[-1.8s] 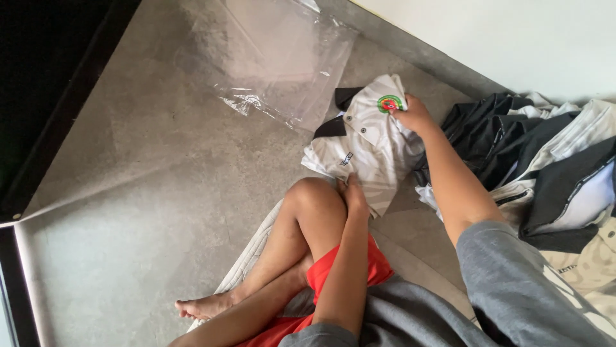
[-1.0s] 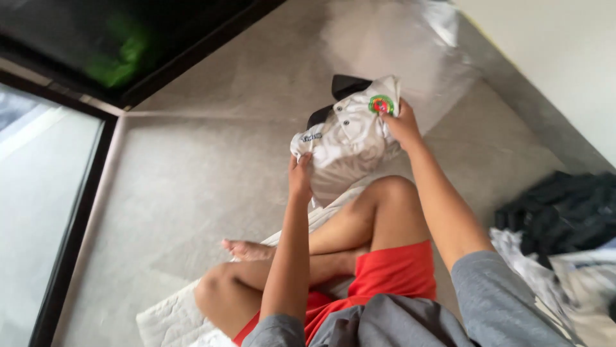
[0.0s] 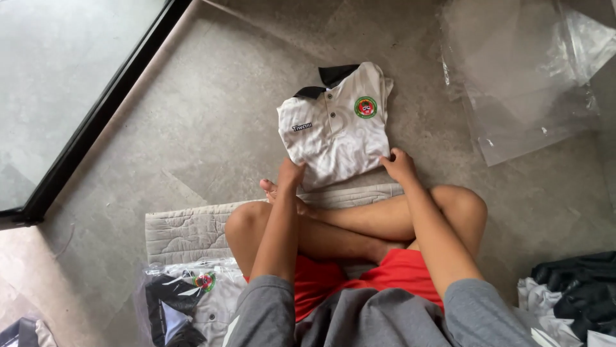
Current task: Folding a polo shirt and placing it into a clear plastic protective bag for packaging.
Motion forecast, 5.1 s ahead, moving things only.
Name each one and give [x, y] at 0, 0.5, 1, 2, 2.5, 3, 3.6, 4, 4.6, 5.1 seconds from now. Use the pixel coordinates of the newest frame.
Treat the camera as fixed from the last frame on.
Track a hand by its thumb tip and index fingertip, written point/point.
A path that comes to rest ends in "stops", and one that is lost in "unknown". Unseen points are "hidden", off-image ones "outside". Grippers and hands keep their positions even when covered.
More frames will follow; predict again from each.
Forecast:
white polo shirt with black collar: [336, 129] [338, 127] [342, 136] [351, 127] [347, 139] [343, 134] [344, 130] [338, 132] stops
left hand: [308, 162]/[296, 162] [312, 160]/[298, 156] [318, 151]/[311, 130] [355, 105]/[356, 107] [312, 92]/[295, 102] [299, 86]/[295, 84] [304, 149]/[292, 158] [304, 184]/[296, 180] [319, 193]/[311, 189] [332, 207]/[317, 207]
right hand: [378, 158]/[389, 155] [389, 152]/[395, 145] [387, 151]/[397, 136] [377, 92]/[372, 92] [360, 95]/[357, 87] [364, 90]/[358, 81] [386, 160]/[403, 151] [395, 178]/[411, 168] [395, 193]/[415, 193] [406, 203]/[430, 203]

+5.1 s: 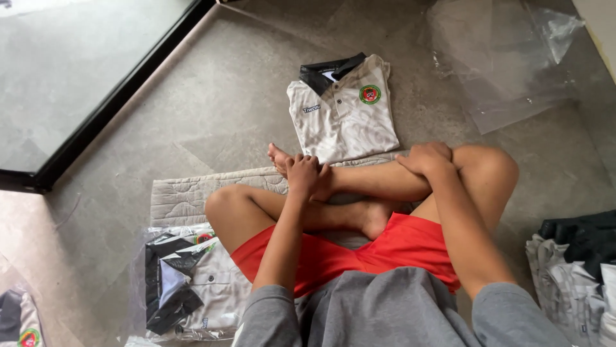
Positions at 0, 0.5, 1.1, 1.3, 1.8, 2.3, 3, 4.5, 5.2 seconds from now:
left hand: [328, 165]/[315, 167] [317, 154]/[309, 159] [317, 123]/[302, 107] [319, 128]/[304, 110] [318, 130]/[303, 111] [314, 126]/[294, 107] [305, 136]/[292, 125] [295, 119]/[285, 123] [296, 126]/[285, 128]
right hand: [396, 153]/[418, 160] [387, 150]/[393, 155] [363, 110]/[378, 101] [362, 110]/[378, 98] [370, 113]/[384, 103] [375, 132]/[388, 128] [389, 137]/[394, 129] [377, 137]/[389, 134] [382, 121]/[390, 120]

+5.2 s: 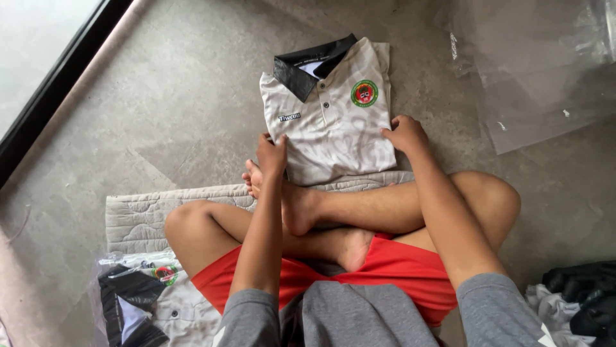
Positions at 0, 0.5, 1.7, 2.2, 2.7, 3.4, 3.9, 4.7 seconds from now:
white polo shirt with black collar: [330, 116] [332, 114] [337, 107] [333, 104] [337, 103] [334, 102] [331, 104] [328, 108]
left hand: [283, 136]/[272, 136] [286, 134]/[277, 136] [275, 79]/[258, 74] [283, 124]/[272, 128] [291, 132]/[286, 135] [292, 130]/[283, 141] [287, 129]/[279, 131] [286, 135]/[275, 135]
right hand: [386, 130]/[396, 126] [393, 123]/[398, 124] [378, 53]/[388, 35] [381, 113]/[399, 94] [384, 126]/[398, 119] [373, 121]/[391, 115] [376, 145]/[392, 130] [375, 137]/[390, 125]

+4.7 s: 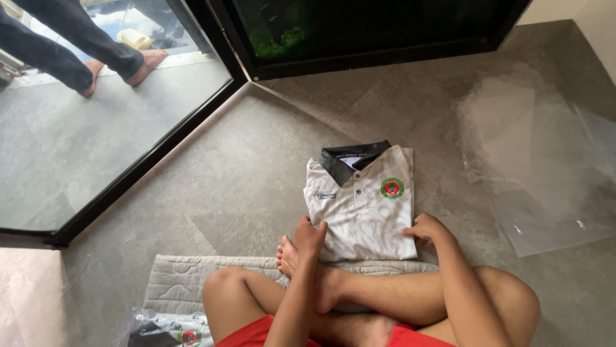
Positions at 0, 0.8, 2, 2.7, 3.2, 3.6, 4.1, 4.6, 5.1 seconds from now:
left hand: [322, 224]/[313, 222] [321, 221]/[309, 213] [324, 175]/[315, 161] [346, 190]/[328, 171] [341, 190]/[325, 172] [335, 216]/[324, 204] [335, 229]/[323, 221] [333, 211]/[323, 205] [326, 220]/[317, 232]
right hand: [403, 234]/[417, 225] [405, 219]/[416, 214] [395, 178]/[410, 159] [385, 184]/[400, 167] [389, 190]/[406, 170] [384, 233]/[392, 207] [384, 231]/[395, 216] [375, 231]/[389, 221] [415, 219]/[432, 221]

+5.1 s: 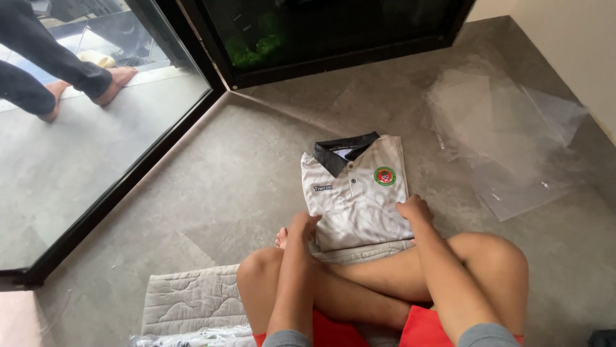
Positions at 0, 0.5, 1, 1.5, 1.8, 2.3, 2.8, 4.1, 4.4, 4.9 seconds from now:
left hand: [318, 215]/[310, 228] [324, 219]/[311, 221] [313, 214]/[296, 210] [306, 168]/[301, 169] [306, 162]/[298, 164] [313, 154]/[308, 151] [328, 171]/[313, 157] [328, 240]/[323, 230] [340, 234]/[333, 226] [444, 201]/[432, 196]
right hand: [399, 202]/[413, 203] [396, 220]/[404, 217] [402, 206]/[408, 202] [412, 163]/[416, 162] [398, 150]/[402, 151] [399, 147]/[406, 143] [376, 160]/[390, 143] [378, 235]/[379, 231] [378, 237]/[381, 228] [483, 208]/[494, 199]

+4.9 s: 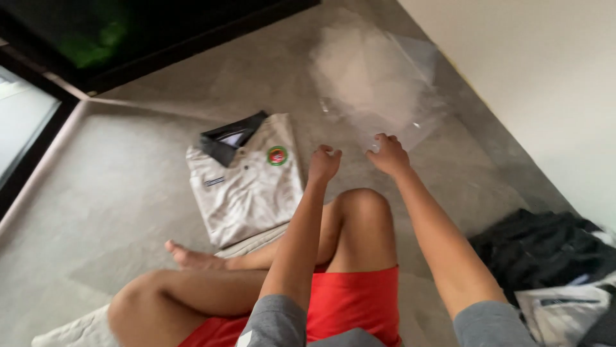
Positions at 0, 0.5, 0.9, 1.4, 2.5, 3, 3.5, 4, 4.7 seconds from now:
white polo shirt with black collar: [246, 180] [246, 180] [246, 180] [246, 180] [246, 180] [246, 180] [246, 180] [246, 180] [254, 171]
clear plastic bag: hidden [399, 96] [388, 93] [381, 87] [355, 93] [314, 102] [142, 140] [143, 179] [118, 201]
left hand: [338, 153]/[330, 151] [365, 174]/[359, 179] [344, 159]/[348, 162] [339, 150]/[343, 153] [325, 150]/[335, 152] [275, 155]/[285, 153] [124, 210]/[76, 209] [187, 198]/[168, 199] [169, 193]/[162, 203]
right hand: [368, 151]/[378, 139] [418, 147]/[422, 147] [377, 112]/[376, 122] [369, 111]/[367, 119] [398, 125]/[393, 129] [365, 136]/[362, 141] [203, 208]/[201, 205] [220, 227]/[216, 207] [246, 191]/[237, 169]

